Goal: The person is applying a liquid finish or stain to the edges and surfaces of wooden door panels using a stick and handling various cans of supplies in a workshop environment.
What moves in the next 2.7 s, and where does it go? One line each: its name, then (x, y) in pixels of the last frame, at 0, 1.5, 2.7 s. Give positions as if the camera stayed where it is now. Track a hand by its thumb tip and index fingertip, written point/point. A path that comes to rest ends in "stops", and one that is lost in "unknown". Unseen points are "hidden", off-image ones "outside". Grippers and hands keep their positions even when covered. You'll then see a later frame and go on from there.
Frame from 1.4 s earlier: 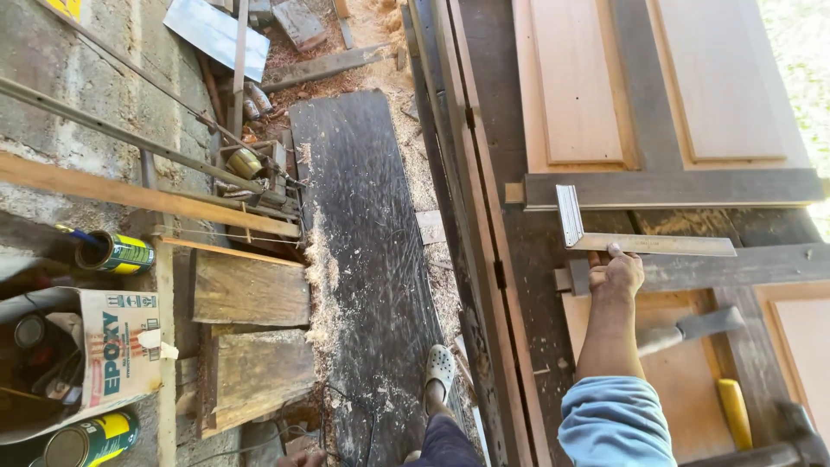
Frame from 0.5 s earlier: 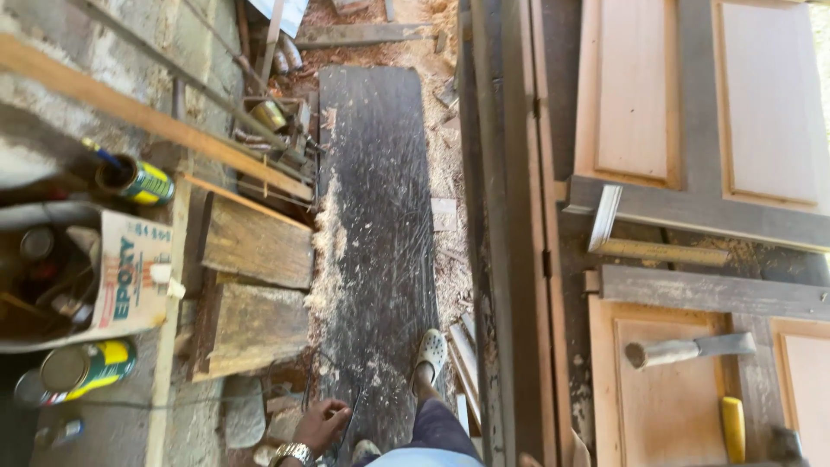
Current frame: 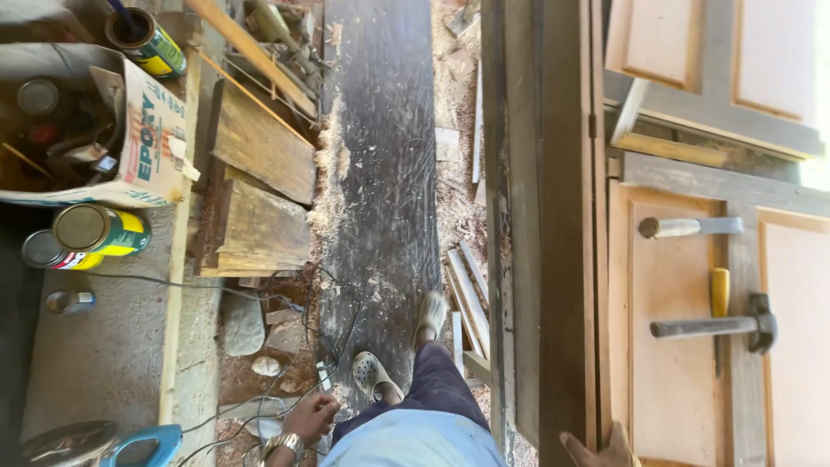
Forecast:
long grooved wooden door stile: hidden (493, 350) (483, 130)
left hand: (339, 395)/(337, 398) (441, 438)/(458, 438) unknown

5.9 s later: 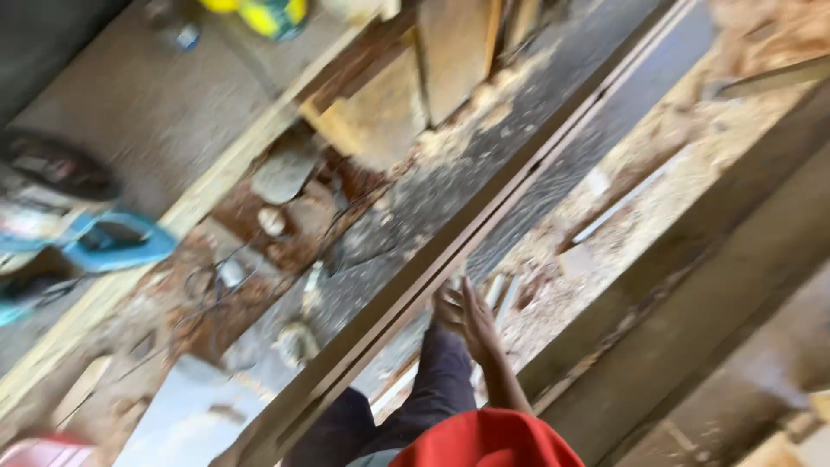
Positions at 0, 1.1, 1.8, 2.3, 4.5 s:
long grooved wooden door stile: (480, 221) (410, 278) (397, 270) (428, 274) (523, 185)
left hand: (266, 429)/(276, 444) (296, 357)/(303, 370) (294, 338)/(299, 349) (308, 355)/(316, 368) unknown
right hand: (469, 289)/(462, 282) outside/(367, 432) (351, 466)/(374, 446) (366, 458)/(373, 451) outside

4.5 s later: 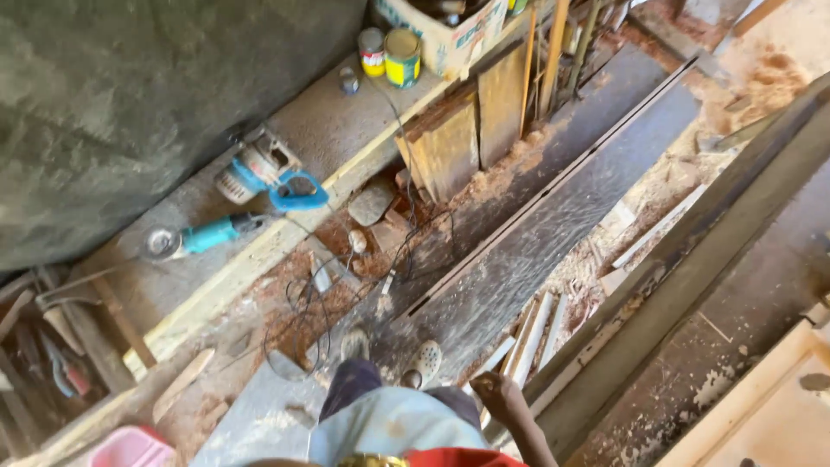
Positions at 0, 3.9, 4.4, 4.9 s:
orange pencil: hidden (626, 348) (573, 386) (586, 358)
right hand: (473, 386)/(474, 386) (673, 329)/(662, 323) (584, 390)/(581, 385) (602, 351)/(594, 351)

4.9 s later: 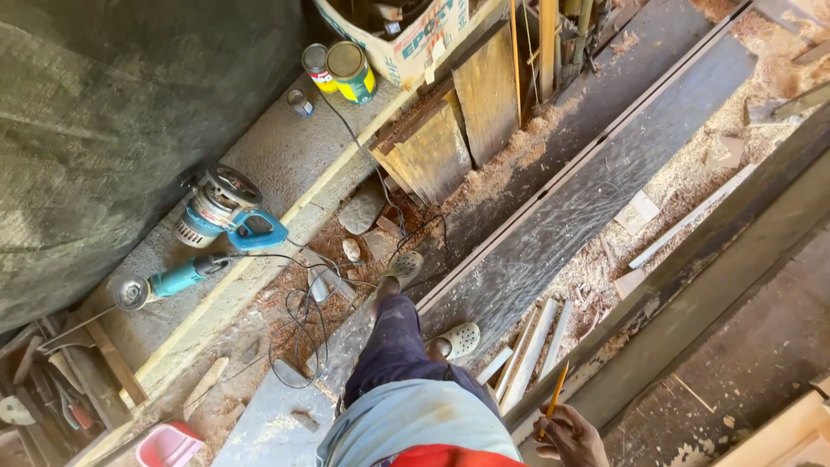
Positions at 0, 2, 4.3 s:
orange pencil: (555, 396) (319, 117) (319, 117)
right hand: (547, 413)/(544, 407) (500, 292)/(504, 299) (547, 428)/(545, 423)

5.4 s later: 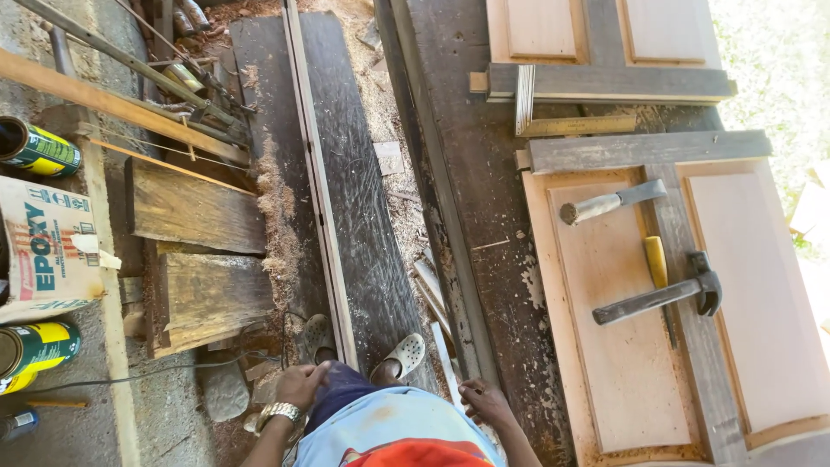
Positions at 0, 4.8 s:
left hand: (325, 362)/(324, 381) outside

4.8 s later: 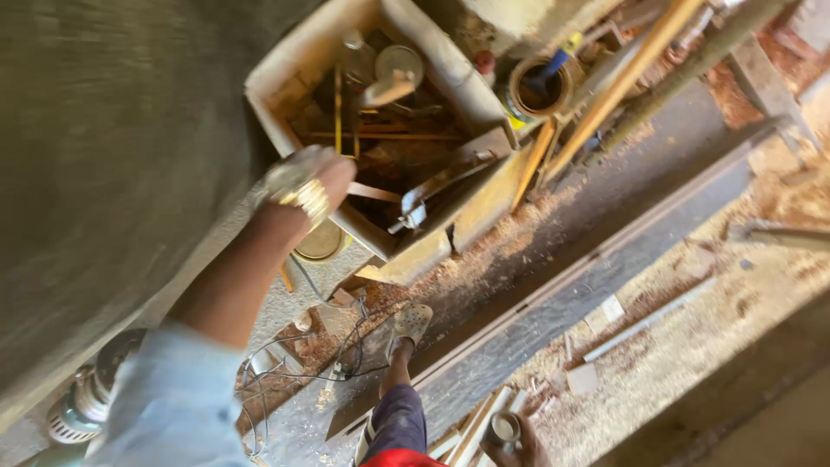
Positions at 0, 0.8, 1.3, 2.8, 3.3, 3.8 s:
small blue-labelled tin can: hidden outside (482, 456) hidden hidden hidden
flat brown stirring stick: (372, 192) (411, 444) (449, 409) hidden hidden hidden
flat pale stirring stick: (386, 91) (386, 91) (386, 91) (386, 91) (335, 156) (352, 174)
left hand: (333, 176)/(330, 182) (392, 437)/(381, 440) (424, 386)/(422, 380) (403, 146)/(380, 78) (342, 213)/(337, 190) (363, 238)/(333, 210)

